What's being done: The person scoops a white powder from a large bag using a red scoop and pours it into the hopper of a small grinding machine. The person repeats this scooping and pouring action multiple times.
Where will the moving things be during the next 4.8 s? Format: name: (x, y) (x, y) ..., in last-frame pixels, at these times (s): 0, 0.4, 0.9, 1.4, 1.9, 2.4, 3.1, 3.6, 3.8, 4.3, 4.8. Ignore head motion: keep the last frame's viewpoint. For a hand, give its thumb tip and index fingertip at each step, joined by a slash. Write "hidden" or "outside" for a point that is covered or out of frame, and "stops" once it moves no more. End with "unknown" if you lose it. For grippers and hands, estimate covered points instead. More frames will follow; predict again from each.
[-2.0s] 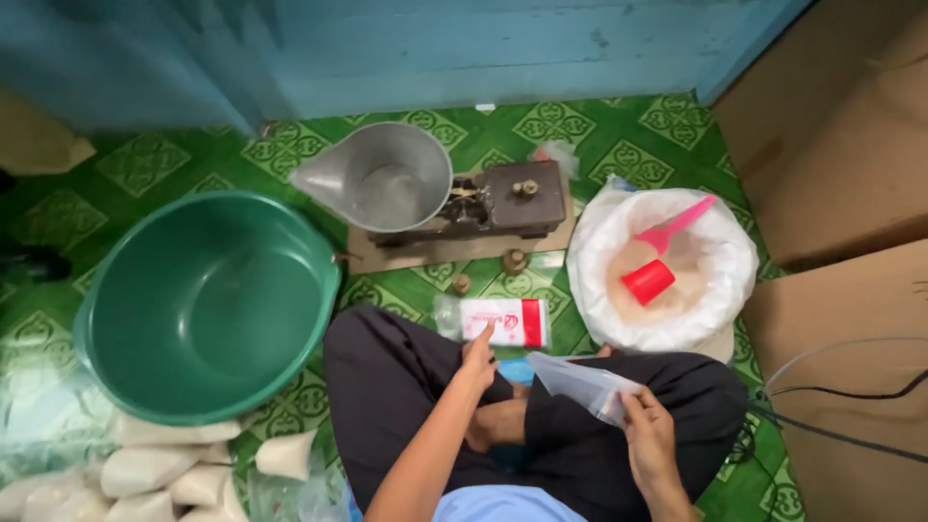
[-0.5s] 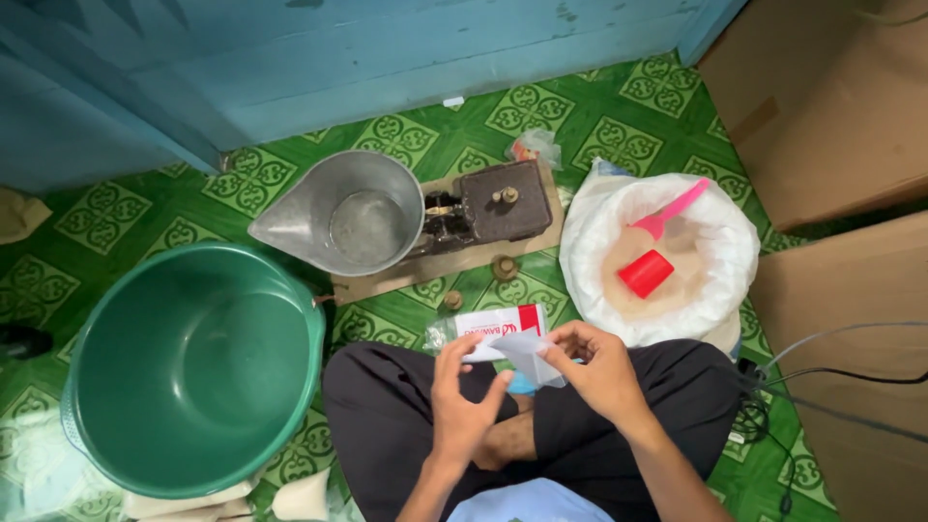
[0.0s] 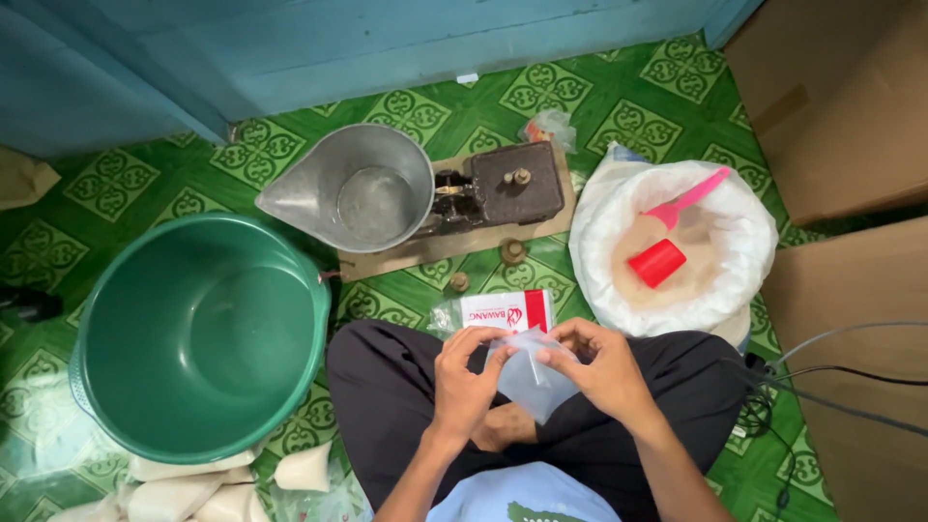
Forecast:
clear plastic bag: (534, 374) (548, 356) (555, 328) (567, 319) (592, 311) (592, 308) (591, 312) (592, 313) (593, 314) (593, 313) (614, 308)
clear plastic bag: hidden (500, 340) (484, 322) (469, 322) (450, 329) (446, 328) (444, 333) (445, 335) (446, 335) (446, 335) (414, 325)
left hand: (515, 346)/(508, 339) (488, 342)/(496, 334) (427, 325)/(435, 296) (446, 328)/(429, 307) (408, 330)/(398, 312) (406, 328)/(395, 316) (405, 328)/(395, 315) (406, 328)/(396, 316) (406, 328)/(396, 316) (405, 329)/(396, 316) (386, 329)/(376, 318)
right hand: (537, 354)/(547, 351) (563, 336)/(565, 334) (583, 321)/(594, 317) (604, 309)/(602, 310) (640, 297)/(637, 291) (636, 295)/(636, 288) (640, 293)/(639, 287) (641, 294)/(641, 290) (642, 294)/(642, 290) (642, 294)/(642, 290) (648, 292)/(650, 290)

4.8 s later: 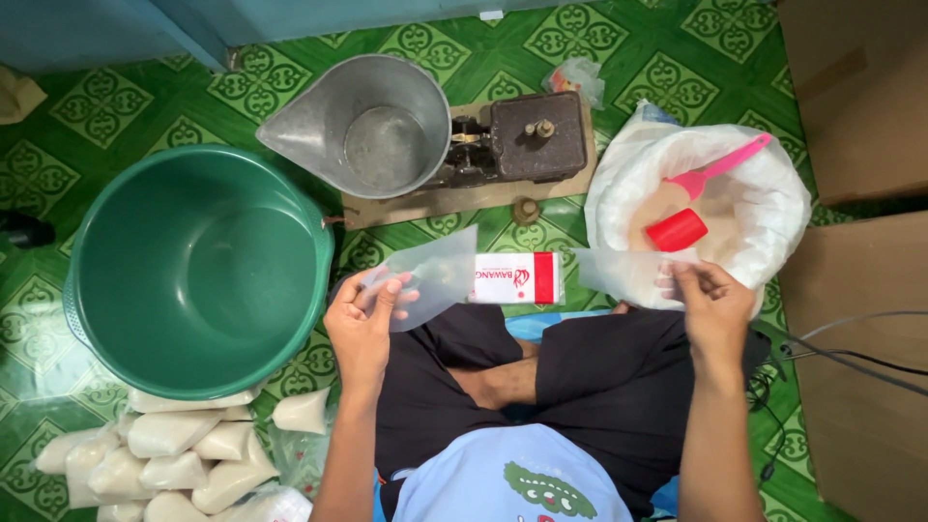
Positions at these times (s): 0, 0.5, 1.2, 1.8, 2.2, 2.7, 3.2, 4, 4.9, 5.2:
clear plastic bag: (635, 276) (593, 284) (628, 286) (635, 284) (609, 290) (525, 341) (540, 321) (514, 312) (533, 304) (537, 307)
clear plastic bag: (426, 277) (488, 306) (493, 280) (498, 272) hidden hidden hidden hidden hidden hidden
left hand: (397, 279)/(386, 267) (503, 302)/(490, 281) (490, 279)/(487, 270) (481, 272)/(467, 248) (547, 330)/(541, 292) (503, 349)/(498, 332) (501, 333)/(501, 324) (522, 329)/(514, 317) (517, 331)/(520, 334) (523, 321)/(535, 311)
right hand: (674, 261)/(676, 259) (620, 275)/(627, 268) (653, 288)/(658, 284) (660, 290)/(665, 288) (612, 305)/(612, 298) (555, 322)/(556, 314) (585, 301)/(584, 299) (523, 332)/(525, 316) (558, 302)/(559, 304) (551, 308)/(549, 307)

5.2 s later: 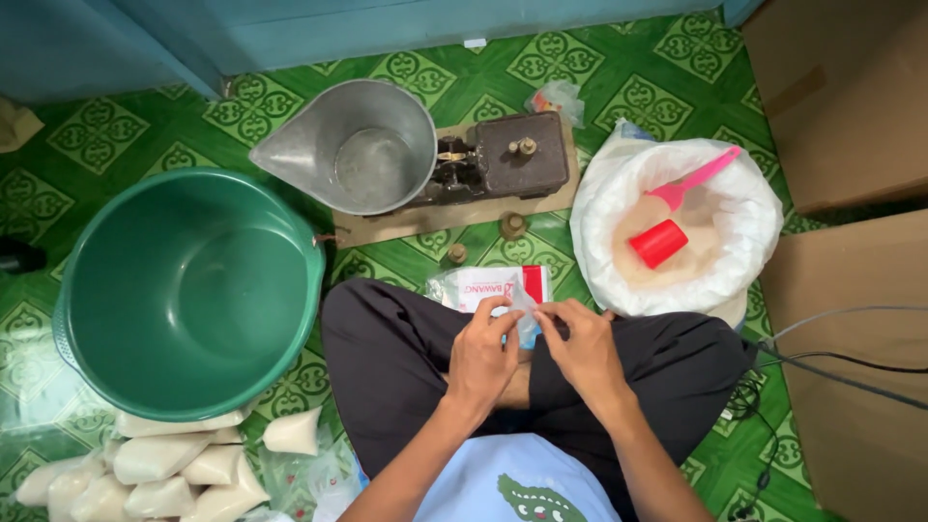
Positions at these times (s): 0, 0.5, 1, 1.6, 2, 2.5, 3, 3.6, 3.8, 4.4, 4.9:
clear plastic bag: (523, 315) (519, 316) (514, 318) (538, 307) (590, 292) (613, 280) (607, 276) (606, 274) (608, 270) (625, 254) (639, 241)
red plastic cup: (657, 242) (657, 242) (657, 242) (657, 242) (657, 242) (662, 239) (672, 235) (653, 225) (666, 228) (701, 226) (723, 217)
left hand: (511, 328)/(521, 319) (519, 330)/(523, 298) (498, 327)/(505, 298) (524, 325)/(534, 295) (573, 308)/(584, 278) (602, 286)/(611, 262) (600, 278)/(604, 257) (598, 276)/(604, 255) (601, 274)/(609, 251) (615, 256)/(621, 233) (635, 242)/(640, 217)
right hand: (537, 315)/(535, 314) (523, 316)/(530, 293) (526, 323)/(523, 305) (556, 307)/(558, 301) (610, 276)/(607, 276) (651, 262)/(672, 227) (664, 241)/(684, 220) (645, 239)/(658, 209) (654, 234)/(674, 209) (706, 230)/(730, 206) (729, 225)/(763, 195)

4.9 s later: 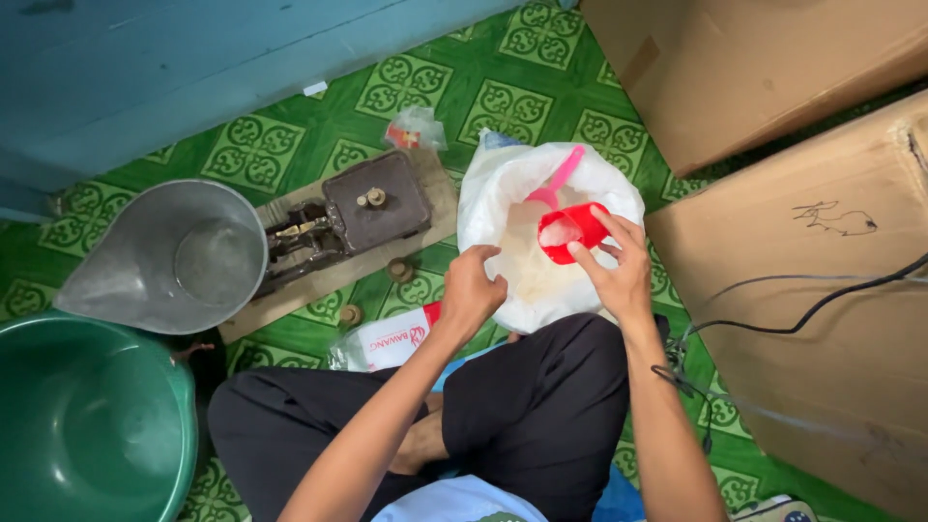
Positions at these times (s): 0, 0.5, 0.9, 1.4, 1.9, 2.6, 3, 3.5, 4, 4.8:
clear plastic bag: (502, 276) (507, 265) (505, 265) (506, 265) (504, 267) (488, 296) (481, 295) (493, 286) (503, 276) (504, 275)
red plastic cup: (573, 232) (546, 243) (543, 246) (544, 244) (542, 247) (569, 240) (544, 226) (545, 234) (566, 236) (533, 250)
left hand: (497, 278)/(498, 249) (511, 268)/(504, 240) (514, 269)/(505, 240) (520, 269)/(510, 241) (521, 274)/(511, 244) (490, 308)/(486, 271) (480, 309)/(474, 276) (492, 296)/(488, 265) (499, 288)/(494, 258) (517, 282)/(504, 252)
right hand: (570, 247)/(595, 208) (524, 277)/(547, 232) (520, 279)/(542, 236) (526, 279)/(543, 235) (522, 283)/(540, 239) (555, 246)/(583, 219) (531, 246)/(546, 214) (538, 241)/(553, 214) (563, 247)/(585, 214) (518, 284)/(554, 217)

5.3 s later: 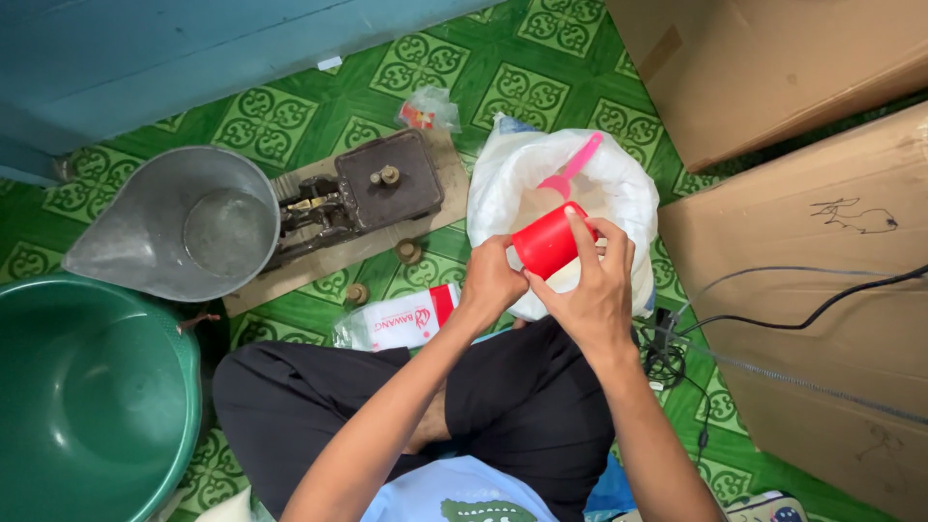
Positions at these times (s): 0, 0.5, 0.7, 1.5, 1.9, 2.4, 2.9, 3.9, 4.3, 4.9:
clear plastic bag: (516, 261) (514, 264) (501, 271) (499, 279) (509, 263) (517, 257) (508, 262) (501, 266) (492, 285) (505, 273)
red plastic cup: (554, 239) (569, 229) (587, 214) (552, 213) (587, 210) (594, 209) (535, 227) (581, 208) (563, 206) (572, 209)
left hand: (533, 269)/(529, 243) (514, 274)/(508, 244) (503, 285)/(497, 253) (496, 294)/(491, 260) (508, 275)/(503, 243) (516, 273)/(511, 239) (520, 272)/(514, 240) (502, 282)/(496, 248) (489, 303)/(486, 265) (508, 287)/(500, 253)
right hand: (533, 275)/(572, 210) (548, 255)/(606, 203) (567, 237)/(623, 202) (528, 240)/(554, 220) (572, 241)/(607, 218) (574, 249)/(623, 201) (526, 278)/(569, 212) (565, 239)/(620, 204) (544, 243)/(577, 207) (548, 237)/(581, 215)

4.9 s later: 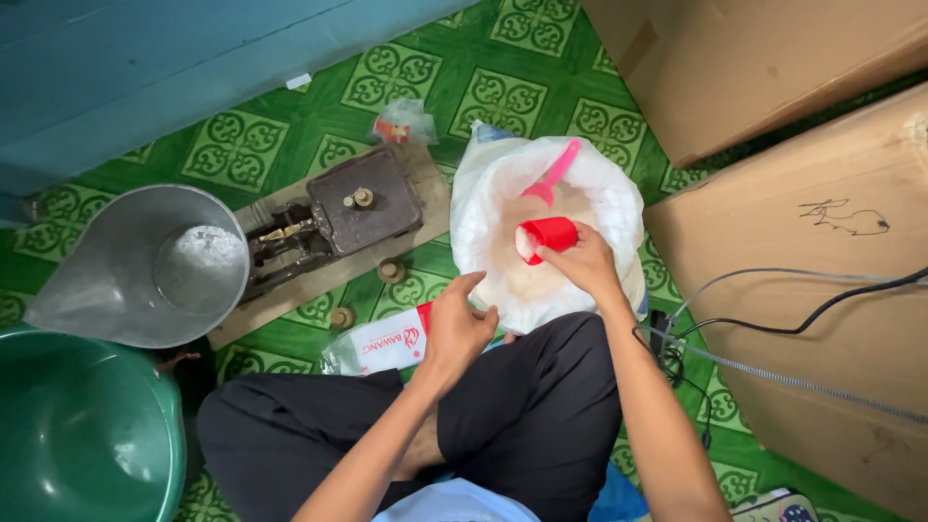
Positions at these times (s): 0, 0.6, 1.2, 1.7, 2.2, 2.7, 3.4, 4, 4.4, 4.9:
clear plastic bag: (489, 294) (493, 283) (488, 284) (485, 286) (482, 290) (452, 347) (405, 378) (245, 466) (99, 374) (110, 270)
red plastic cup: (547, 238) (563, 245) (516, 263) (514, 264) (543, 249) (530, 250) (524, 256) stops
left hand: (492, 310)/(483, 274) (495, 298)/(484, 263) (504, 296)/(495, 262) (502, 297)/(493, 264) (485, 305)/(473, 269) (454, 371)/(445, 323) (371, 436)/(364, 384) (233, 498)/(228, 446) (66, 406)/(77, 361) (81, 285)/(112, 254)
right hand: (532, 253)/(565, 226) (552, 269)/(596, 226) (497, 304)/(545, 236) (498, 303)/(542, 239) (521, 272)/(581, 225) (525, 277)/(545, 232) (435, 352)/(428, 331) (253, 459)/(246, 409) (132, 335)/(99, 324) (127, 253)/(111, 240)

